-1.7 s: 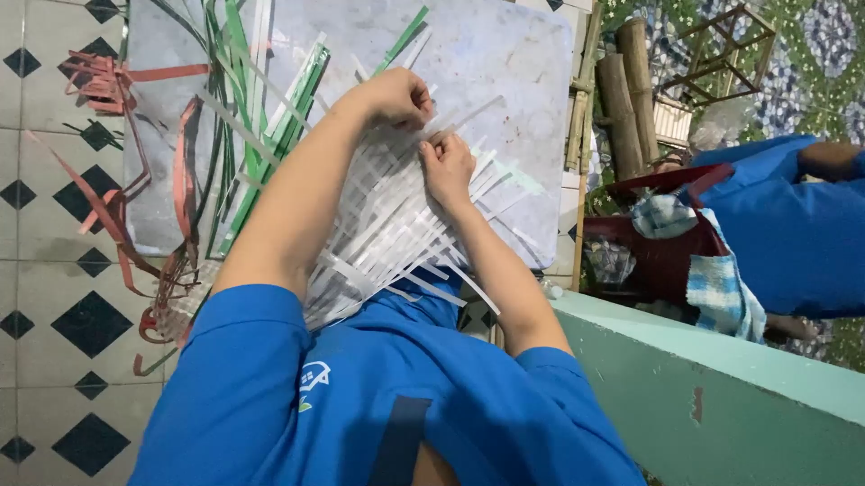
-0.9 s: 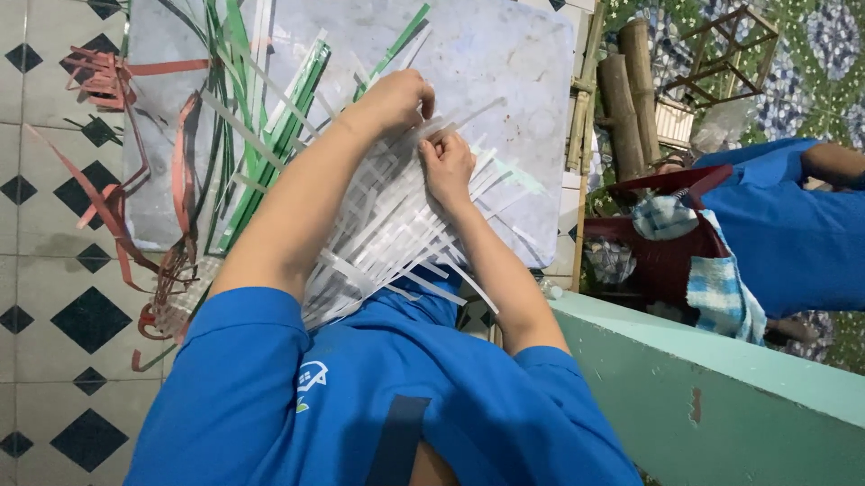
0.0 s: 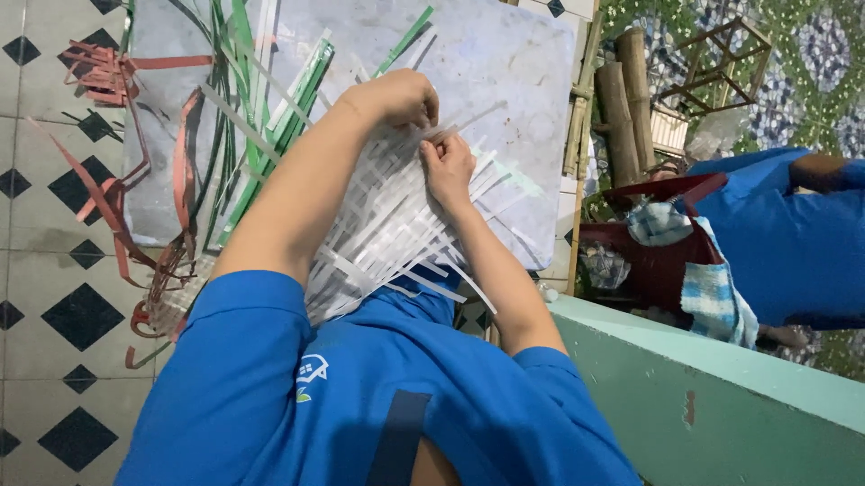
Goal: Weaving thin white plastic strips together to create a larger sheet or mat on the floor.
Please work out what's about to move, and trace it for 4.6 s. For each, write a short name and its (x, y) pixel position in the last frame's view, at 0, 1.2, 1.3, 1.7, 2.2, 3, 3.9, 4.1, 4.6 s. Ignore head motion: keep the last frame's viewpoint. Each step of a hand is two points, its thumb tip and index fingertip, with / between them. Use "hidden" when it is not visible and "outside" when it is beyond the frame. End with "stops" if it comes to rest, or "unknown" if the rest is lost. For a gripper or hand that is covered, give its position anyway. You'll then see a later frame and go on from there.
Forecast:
left hand: (417, 129)/(428, 125) (414, 116)/(417, 121) (413, 115)/(417, 120) (418, 108)/(416, 113) (410, 107)/(413, 108) (397, 122)/(401, 118) (441, 101)/(437, 101) (420, 118)/(421, 115) (416, 121)/(417, 119)
right hand: (424, 144)/(432, 151) (435, 134)/(452, 120) (439, 136)/(468, 113) (434, 139)/(445, 113) (429, 133)/(425, 129) (414, 140)/(413, 132) (430, 165)/(432, 157) (428, 164)/(432, 147) (429, 160)/(430, 148)

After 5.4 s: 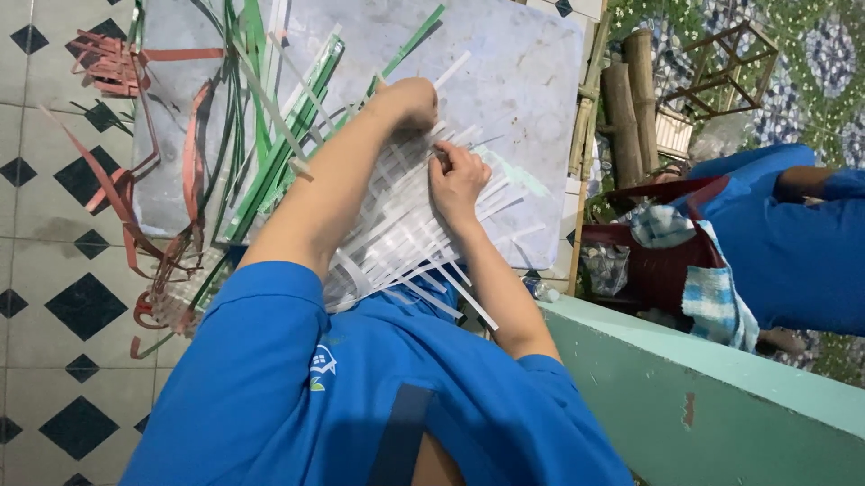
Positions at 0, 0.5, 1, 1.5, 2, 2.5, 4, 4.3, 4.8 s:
left hand: (420, 119)/(422, 124) (411, 130)/(424, 127) (416, 129)/(425, 123) (423, 122)/(422, 126) (418, 130)/(428, 123) (421, 116)/(421, 117) (421, 129)/(426, 127) (420, 129)/(430, 125) (419, 122)/(436, 112)
right hand: (432, 159)/(435, 145) (434, 159)/(436, 145) (435, 159)/(437, 146) (436, 160)/(436, 147) (437, 156)/(435, 147) (436, 158)/(436, 146) (443, 143)/(439, 152) stops

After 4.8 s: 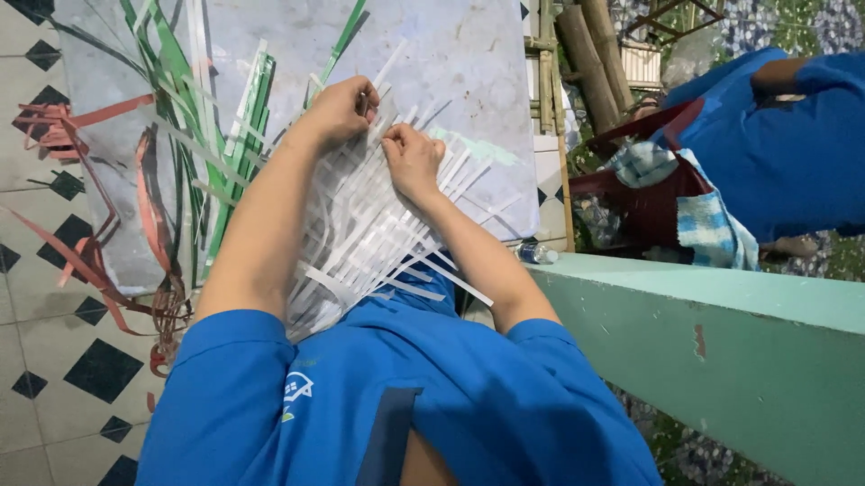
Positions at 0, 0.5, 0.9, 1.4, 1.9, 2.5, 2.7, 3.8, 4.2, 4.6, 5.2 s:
left hand: (358, 124)/(373, 109) (365, 123)/(373, 102) (367, 123)/(370, 100) (365, 124)/(369, 101) (363, 125)/(366, 101) (358, 134)/(359, 131) (350, 131)/(358, 131) (348, 132)/(353, 124) (352, 127)/(354, 126) (351, 127)/(347, 124) (351, 125)/(356, 127)
right hand: (386, 141)/(385, 142) (386, 139)/(386, 140) (384, 144)/(394, 130) (389, 161)/(382, 140) (386, 162)/(381, 139) (387, 169)/(376, 136) (390, 173)/(373, 136) (388, 177)/(373, 131) (388, 180)/(373, 132) (386, 183)/(370, 128) (399, 167)/(379, 137)

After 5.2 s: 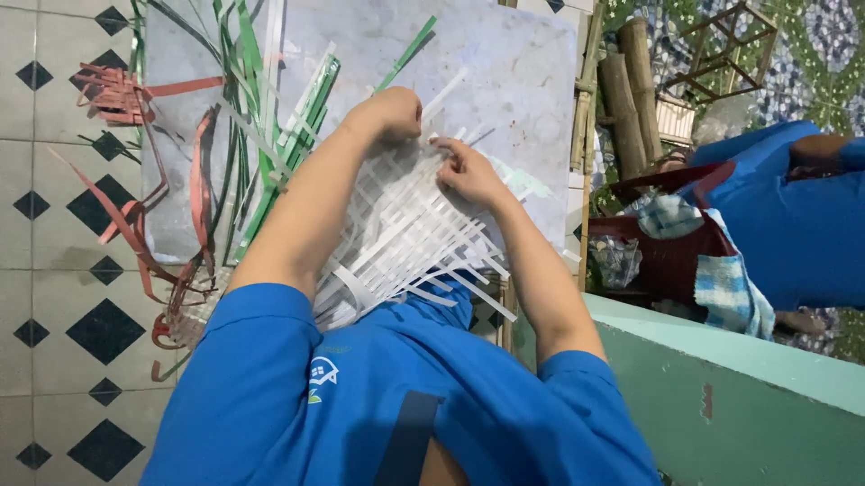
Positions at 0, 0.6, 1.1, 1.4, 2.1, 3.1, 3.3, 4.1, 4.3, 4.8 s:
left hand: (405, 128)/(408, 130) (408, 122)/(409, 123) (408, 124)/(410, 127) (411, 125)/(410, 125) (411, 107)/(415, 99) (402, 121)/(411, 117) (407, 114)/(412, 112) stops
right hand: (446, 176)/(432, 144) (434, 156)/(433, 153) (428, 142)/(433, 131) (424, 133)/(428, 134) (423, 138)/(425, 135) (422, 138)/(426, 132) (423, 138)/(425, 133) (434, 132)/(436, 119) (417, 134)/(426, 118) (417, 135)/(420, 137)

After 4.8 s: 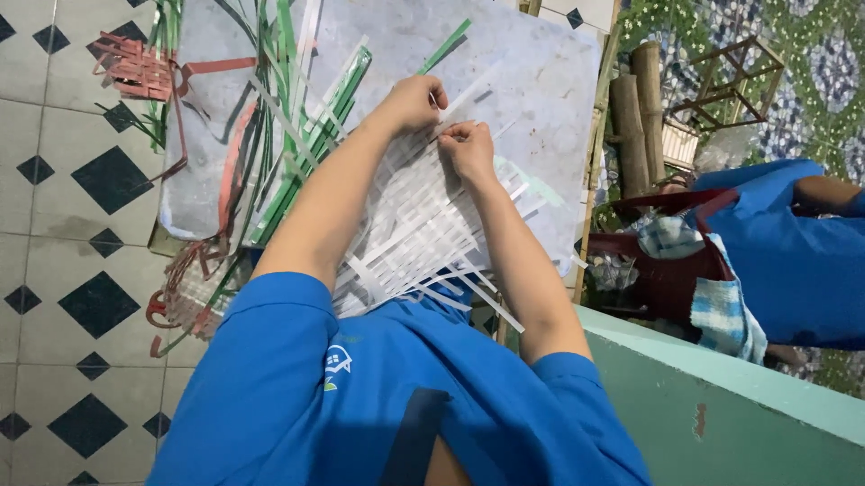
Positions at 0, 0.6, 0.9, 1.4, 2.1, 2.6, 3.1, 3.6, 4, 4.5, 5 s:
left hand: (429, 116)/(439, 110) (431, 130)/(432, 127) (427, 120)/(429, 120) (433, 119)/(438, 108) (431, 124)/(439, 109) (430, 121)/(432, 119) (433, 122)/(437, 116) (430, 102)/(444, 89) (426, 120)/(442, 100) stops

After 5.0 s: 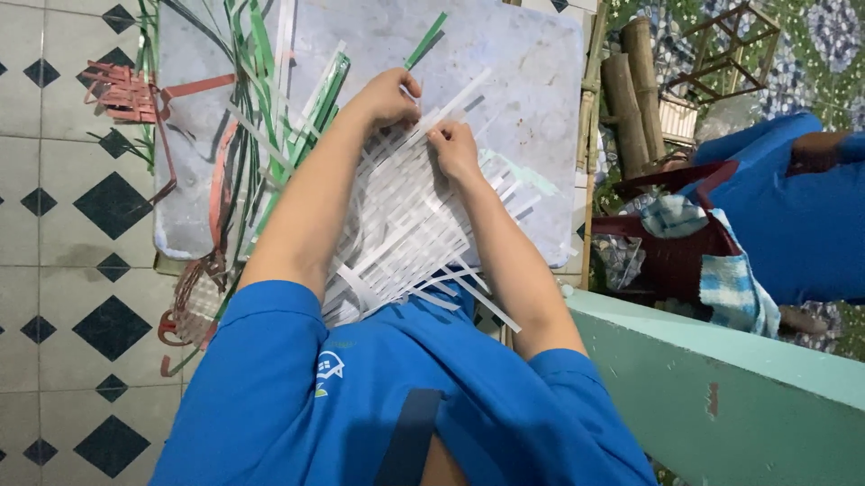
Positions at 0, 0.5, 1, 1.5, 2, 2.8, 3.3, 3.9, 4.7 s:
left hand: (412, 115)/(414, 96) (408, 114)/(415, 110) (409, 118)/(411, 121) (410, 113)/(408, 120) (407, 108)/(406, 120) (394, 118)/(406, 111) (388, 142)/(414, 116) (426, 119)/(428, 115) (438, 170)/(450, 163)
right hand: (432, 135)/(429, 141) (431, 134)/(429, 139) (433, 134)/(427, 138) (432, 135)/(428, 141) (434, 134)/(431, 135) (461, 208)/(472, 190) (446, 227)/(474, 184) (446, 228)/(473, 179) (499, 229)/(504, 210)

